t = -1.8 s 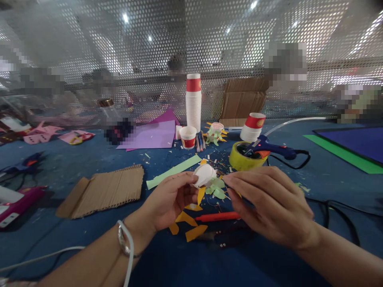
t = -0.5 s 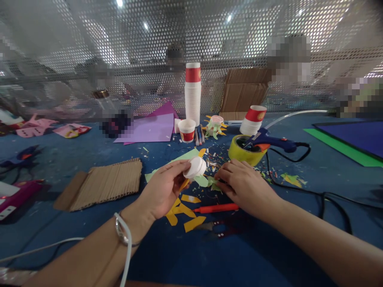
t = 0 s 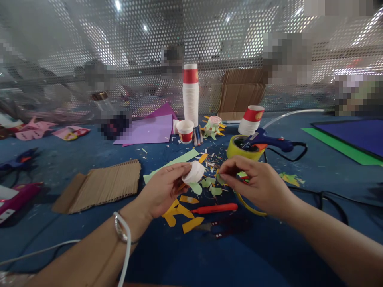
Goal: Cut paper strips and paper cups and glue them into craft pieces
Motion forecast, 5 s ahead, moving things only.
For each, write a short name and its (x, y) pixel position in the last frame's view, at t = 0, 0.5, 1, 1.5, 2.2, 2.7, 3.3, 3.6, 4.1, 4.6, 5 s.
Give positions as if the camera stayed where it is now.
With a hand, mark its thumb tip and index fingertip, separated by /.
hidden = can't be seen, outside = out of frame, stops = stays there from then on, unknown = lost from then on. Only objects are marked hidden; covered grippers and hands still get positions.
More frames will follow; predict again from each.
white paper cup base with yellow petals: (194, 173) (198, 180) (201, 184) (201, 186) (202, 186) (200, 179) (199, 181) (201, 194) (210, 175) (202, 170) (203, 174)
small light green paper leaf: (196, 187) (199, 198) (201, 203) (200, 206) (201, 204) (204, 194) hidden hidden hidden hidden hidden
small light green paper leaf: (220, 178) (215, 189) (216, 192) (215, 195) (215, 195) (211, 180) hidden hidden hidden hidden hidden
left hand: (194, 165)/(196, 166) (202, 171)/(202, 174) (205, 175)/(204, 177) (206, 176)/(204, 180) (207, 177)/(202, 183) (203, 172)/(199, 176) (202, 172)/(201, 173) (210, 182)/(206, 172) (211, 180)/(209, 168) (200, 169)/(199, 167) (203, 174)/(201, 168)
right hand: (223, 175)/(222, 178) (216, 187)/(218, 183) (215, 190)/(215, 185) (214, 194)/(212, 181) (214, 191)/(210, 177) (214, 186)/(212, 177) (218, 179)/(216, 170) (210, 188)/(207, 177) (219, 172)/(218, 165) (259, 140)/(259, 137) (264, 141)/(266, 143)

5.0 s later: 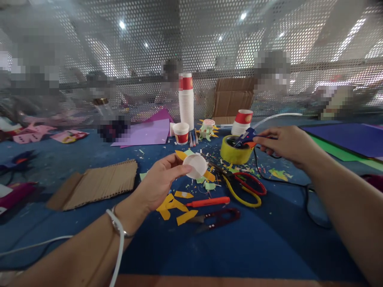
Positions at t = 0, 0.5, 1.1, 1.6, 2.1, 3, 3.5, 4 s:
white paper cup base with yellow petals: (195, 166) (190, 164) (185, 169) (181, 165) stops
blue hot glue gun: (251, 137) (258, 116) (270, 113) (243, 138) (238, 150) (239, 153) stops
left hand: (195, 166)/(194, 161) (190, 162)/(189, 160) (178, 166)/(179, 161) (179, 154)/(180, 157) (180, 155)/(179, 158) (179, 157)/(178, 157) (180, 155)/(177, 158) (175, 163)/(174, 160)
right hand: (253, 139)/(255, 141) (270, 120)/(271, 122) (269, 116)/(273, 127) (235, 157)/(249, 168) (232, 169)/(230, 167) (232, 169)/(224, 171) (234, 169)/(225, 170) (236, 169)/(229, 172)

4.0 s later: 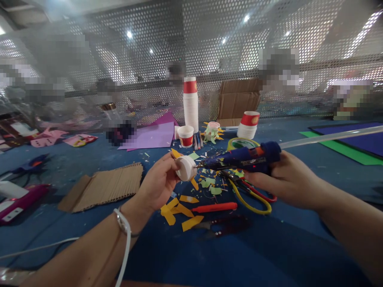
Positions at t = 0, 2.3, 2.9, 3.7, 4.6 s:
white paper cup base with yellow petals: (186, 167) (184, 168) (187, 166) (189, 168) (196, 171)
blue hot glue gun: (247, 158) (256, 140) (260, 139) (264, 143) (264, 143)
left hand: (180, 167)/(179, 163) (179, 163)/(179, 160) (181, 159)/(183, 158) (185, 161)/(184, 161) (192, 168)/(197, 167)
right hand: (243, 173)/(236, 176) (253, 154)/(270, 166) (262, 138)/(265, 140) (220, 189)/(221, 195) (226, 174)/(214, 174)

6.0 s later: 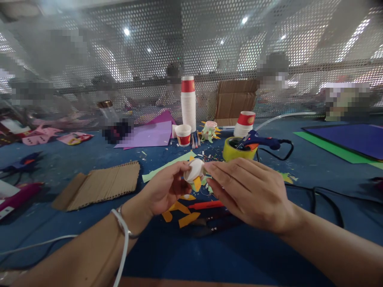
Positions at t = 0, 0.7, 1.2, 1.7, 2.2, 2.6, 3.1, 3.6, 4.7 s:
white paper cup base with yellow petals: (194, 170) (186, 162) (186, 163) (186, 164) (189, 171) (191, 177) (193, 181) (192, 180) (198, 184)
small light green paper leaf: (204, 179) (198, 162) (198, 163) (199, 165) (198, 179) (199, 190) (201, 193) (198, 193) (208, 197)
small light green paper leaf: hidden hidden hidden hidden (212, 174) (206, 178) (206, 181) (203, 182) (210, 177)
left hand: (191, 166)/(194, 166) (182, 160)/(182, 159) (182, 159)/(184, 157) (183, 160)/(184, 159) (190, 163)/(193, 166) (196, 168)/(199, 172) (196, 169)/(201, 173) (196, 166)/(198, 173) (201, 170)/(202, 173)
right hand: (211, 180)/(207, 167) (216, 176)/(217, 179) (218, 189)/(221, 195) (217, 188)/(217, 194) (217, 173)/(215, 179) (218, 176)/(209, 175) (214, 185)/(206, 178) (210, 188)/(203, 175) (209, 181)/(213, 189)

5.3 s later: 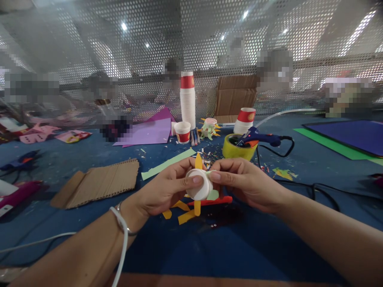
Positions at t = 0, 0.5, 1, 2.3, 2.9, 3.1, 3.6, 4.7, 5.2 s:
white paper cup base with yellow petals: (198, 184) (196, 181) (196, 183) (195, 177) (193, 172) (195, 174) (196, 176) (192, 166) (194, 168)
left hand: (206, 178)/(204, 172) (203, 173)/(198, 169) (202, 176)/(197, 164) (201, 169)/(193, 154) (197, 164)/(189, 152) (199, 165)/(192, 154) (201, 167)/(193, 154) (198, 170)/(188, 157) (202, 168)/(190, 157)
right hand: (209, 175)/(214, 185) (208, 190)/(211, 185) (209, 191)/(211, 185) (208, 179)/(199, 163) (207, 165)/(202, 170) (207, 168)/(205, 175) (208, 171)/(206, 178) (208, 164)/(216, 177) (204, 169)/(211, 174)

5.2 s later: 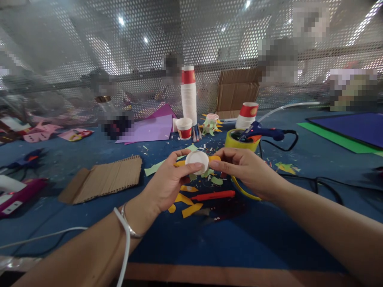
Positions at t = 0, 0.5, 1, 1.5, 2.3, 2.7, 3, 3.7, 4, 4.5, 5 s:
white paper cup base with yellow petals: (197, 163) (203, 169) (203, 185) (198, 169) (164, 157) (165, 157) (167, 155) (173, 152) (173, 152) (173, 152) (178, 128)
left hand: (205, 163)/(192, 152) (204, 162)/(191, 149) (212, 182)/(207, 160) (204, 166)/(192, 159) (157, 150)/(156, 150) (161, 162)/(169, 157) unknown
right hand: (207, 164)/(214, 169) (210, 168)/(215, 172) (208, 179)/(211, 181) (214, 161)/(214, 156) (219, 163)/(217, 164) stops

